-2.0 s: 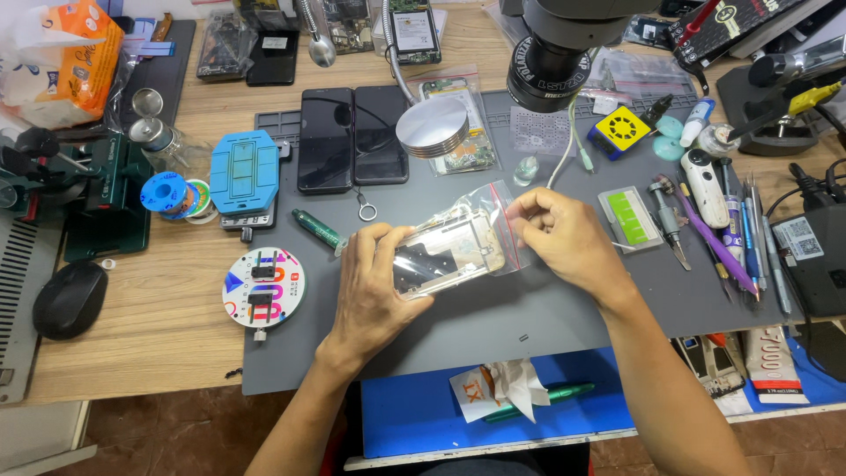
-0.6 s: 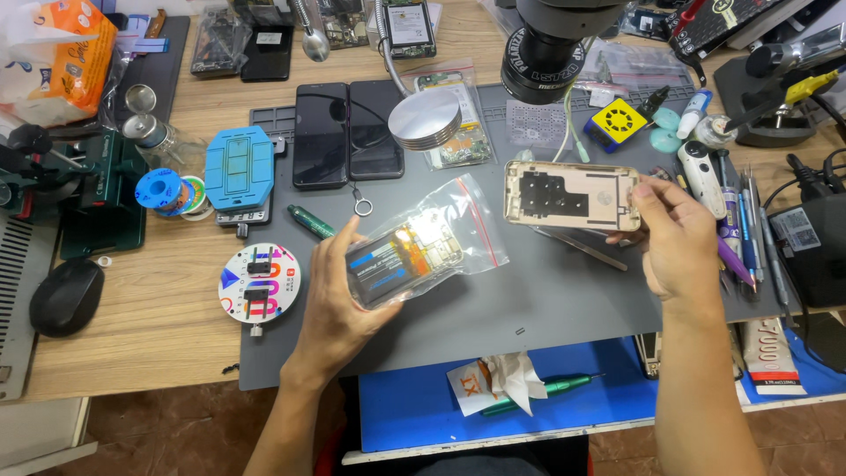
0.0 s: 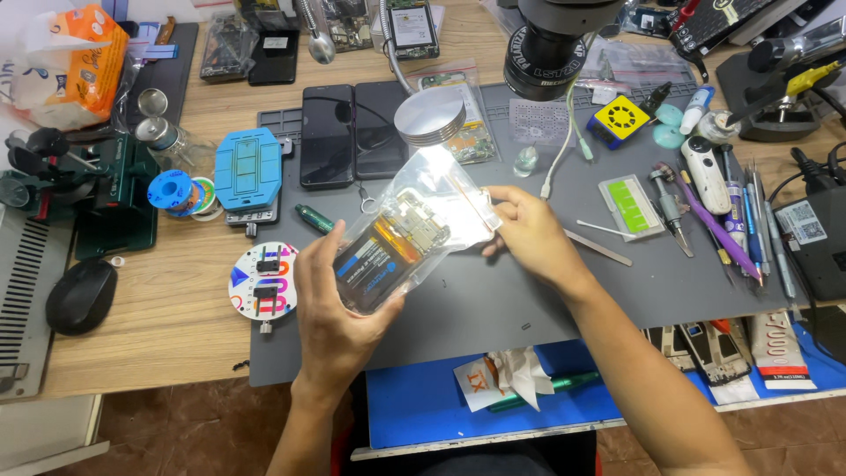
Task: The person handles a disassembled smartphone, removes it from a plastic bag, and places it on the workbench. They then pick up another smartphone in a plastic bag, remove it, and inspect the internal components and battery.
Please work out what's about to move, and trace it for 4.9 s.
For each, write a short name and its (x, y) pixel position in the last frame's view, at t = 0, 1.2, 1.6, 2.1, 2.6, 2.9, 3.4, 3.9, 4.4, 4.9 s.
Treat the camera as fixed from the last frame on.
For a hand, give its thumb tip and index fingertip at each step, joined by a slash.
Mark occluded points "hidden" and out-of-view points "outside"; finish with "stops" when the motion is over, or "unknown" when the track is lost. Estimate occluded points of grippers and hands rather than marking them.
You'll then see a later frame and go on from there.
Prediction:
clear zip plastic bag: (407, 230) (465, 216) (464, 248) (457, 258) (452, 250) (444, 236) (421, 246) (335, 237) (332, 243) (341, 235)
gold phone back housing: (456, 219) (419, 229) stops
opened smartphone with exposed battery: (387, 251) (454, 245) (453, 265) (447, 268) (467, 234) (470, 220) (486, 196) (501, 163) (500, 169) (475, 247)
left hand: (401, 293)/(338, 225) (387, 265)/(409, 238) (386, 271)/(416, 252) (383, 265)/(414, 247) (363, 261)/(402, 244) (355, 256)/(388, 235) (345, 263)/(358, 242) (285, 277)/(275, 249) (297, 276)/(193, 281) (441, 237)/(428, 202)
right hand: (490, 217)/(477, 195) (497, 243)/(493, 256) (547, 182)/(524, 177) (502, 218)/(487, 225) (507, 181)/(493, 198) (518, 169)/(501, 180) (537, 162)/(521, 163) (564, 149)/(561, 148) (558, 151)/(553, 151) (506, 184)/(488, 192)

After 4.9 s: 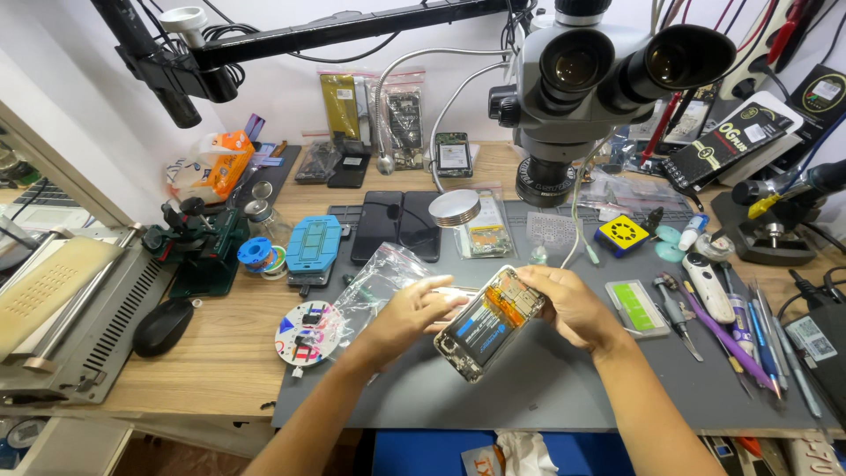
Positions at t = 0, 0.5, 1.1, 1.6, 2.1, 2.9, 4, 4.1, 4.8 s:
opened smartphone with exposed battery: (489, 323) (476, 292) (476, 299) (475, 296) (482, 297) (480, 293) (456, 283) stops
left hand: (457, 302)/(451, 279) (475, 286)/(480, 264) (470, 293)/(478, 275) (472, 291)/(479, 272) (480, 300)/(487, 272) (479, 300)/(485, 272) (443, 268)/(448, 250) (444, 266)/(449, 250) (446, 268)/(452, 243)
right hand: (518, 269)/(503, 276) (509, 252)/(497, 259) (490, 272)/(483, 275) (495, 273)/(495, 266) (492, 273)/(481, 274) (487, 279)/(480, 273) (477, 303)/(479, 269) (475, 305)/(478, 271) (480, 290)/(483, 262)

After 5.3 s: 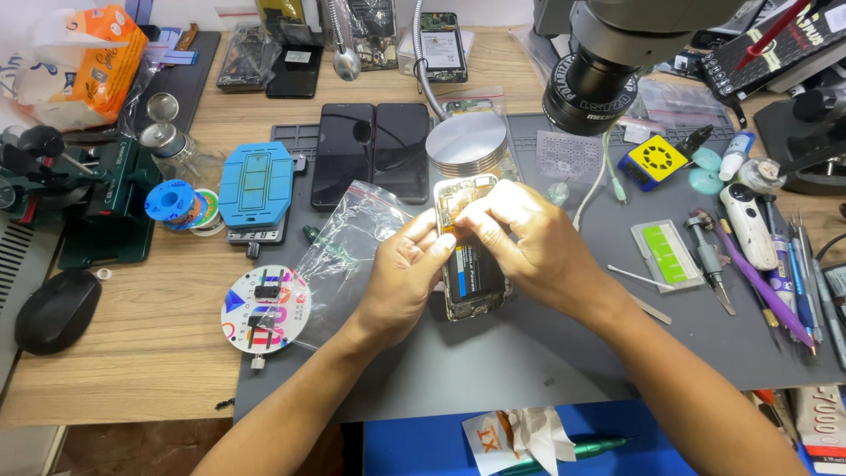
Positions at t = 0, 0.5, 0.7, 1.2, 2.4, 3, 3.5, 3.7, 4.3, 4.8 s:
opened smartphone with exposed battery: (469, 247) (473, 253) (479, 254) (478, 253) (487, 259) (463, 239) (464, 242) (464, 244) (443, 228) (447, 223)
left hand: (457, 236)/(459, 193) (474, 251)/(469, 196) (479, 253)/(473, 197) (479, 258)/(473, 200) (483, 263)/(479, 206) (457, 234)/(443, 183) (461, 235)/(445, 181) (461, 239)/(447, 183) (414, 217)/(416, 190) (418, 222)/(430, 206)
right hand: (466, 211)/(472, 228) (466, 214)/(472, 227) (471, 207)/(479, 225) (475, 218)/(483, 234) (489, 214)/(503, 235) (477, 234)/(471, 220) (464, 240)/(456, 214) (463, 242)/(456, 217) (482, 227)/(466, 196) (486, 216)/(465, 196)

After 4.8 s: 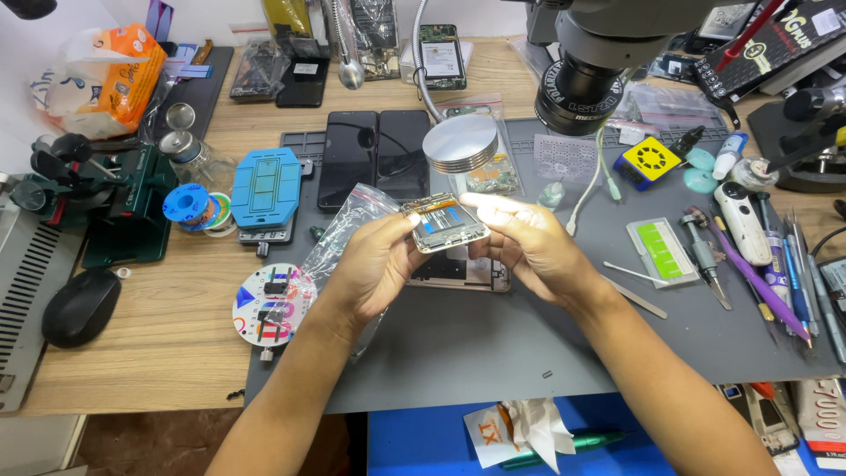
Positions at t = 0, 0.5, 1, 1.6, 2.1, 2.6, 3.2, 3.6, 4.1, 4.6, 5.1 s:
opened smartphone with exposed battery: (444, 222) (426, 220) (415, 227) (414, 228) (442, 243) (459, 259) (463, 262) (463, 260) (448, 243) (448, 243) (427, 228)
white charging cable: (591, 185) (591, 185) (591, 185) (591, 185) (591, 185) (591, 185) (591, 185) (591, 185) (591, 185) (591, 185) (601, 159)
left hand: (417, 222)/(429, 207) (412, 217)/(406, 181) (399, 198)/(399, 188) (405, 198)/(401, 186) (432, 220)/(433, 190) (460, 247)/(457, 202) (465, 258)/(460, 206) (464, 251)/(459, 202) (444, 234)/(433, 190) (447, 237)/(437, 186) (421, 223)/(421, 192)
right hand: (480, 214)/(460, 195) (461, 245)/(448, 210) (452, 259)/(441, 226) (450, 262)/(439, 230) (481, 213)/(477, 205) (477, 219)/(471, 225) (471, 221)/(469, 230) (482, 214)/(472, 228) (451, 240)/(441, 220) (449, 243)/(441, 222) (575, 194)/(566, 185)

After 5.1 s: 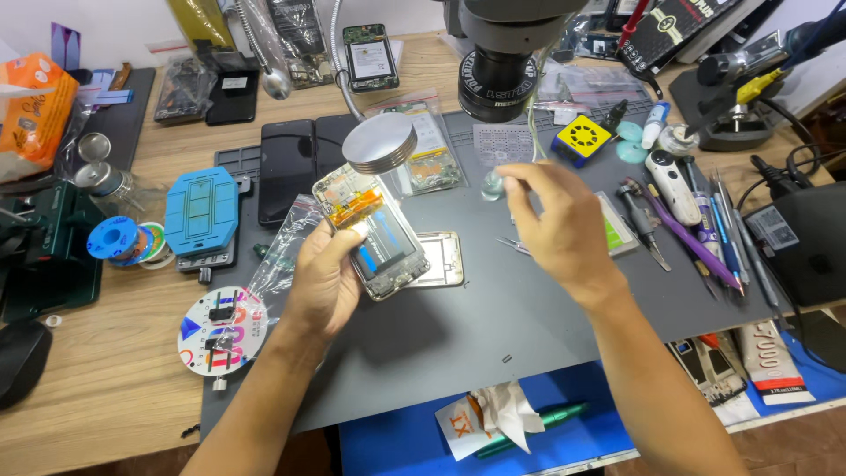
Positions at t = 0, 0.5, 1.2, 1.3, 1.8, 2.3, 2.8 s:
opened smartphone with exposed battery: (371, 231) (373, 219) (392, 228) (394, 227) (371, 215) (373, 215) (392, 234)
white charging cable: (533, 143) (560, 145) (563, 166) (562, 166) (574, 168) (572, 164) (586, 154)
left hand: (364, 227)/(362, 195) (359, 226)/(363, 194) (383, 229)/(396, 200) (385, 229)/(398, 201) (389, 235)/(398, 214) (403, 237)/(413, 218) (411, 249)/(424, 225)
right hand: (509, 179)/(500, 172) (523, 204)/(524, 199) (467, 260)/(457, 248) (464, 260)/(453, 249) (468, 247)/(460, 237) (471, 242)/(462, 239) (474, 260)/(480, 211)

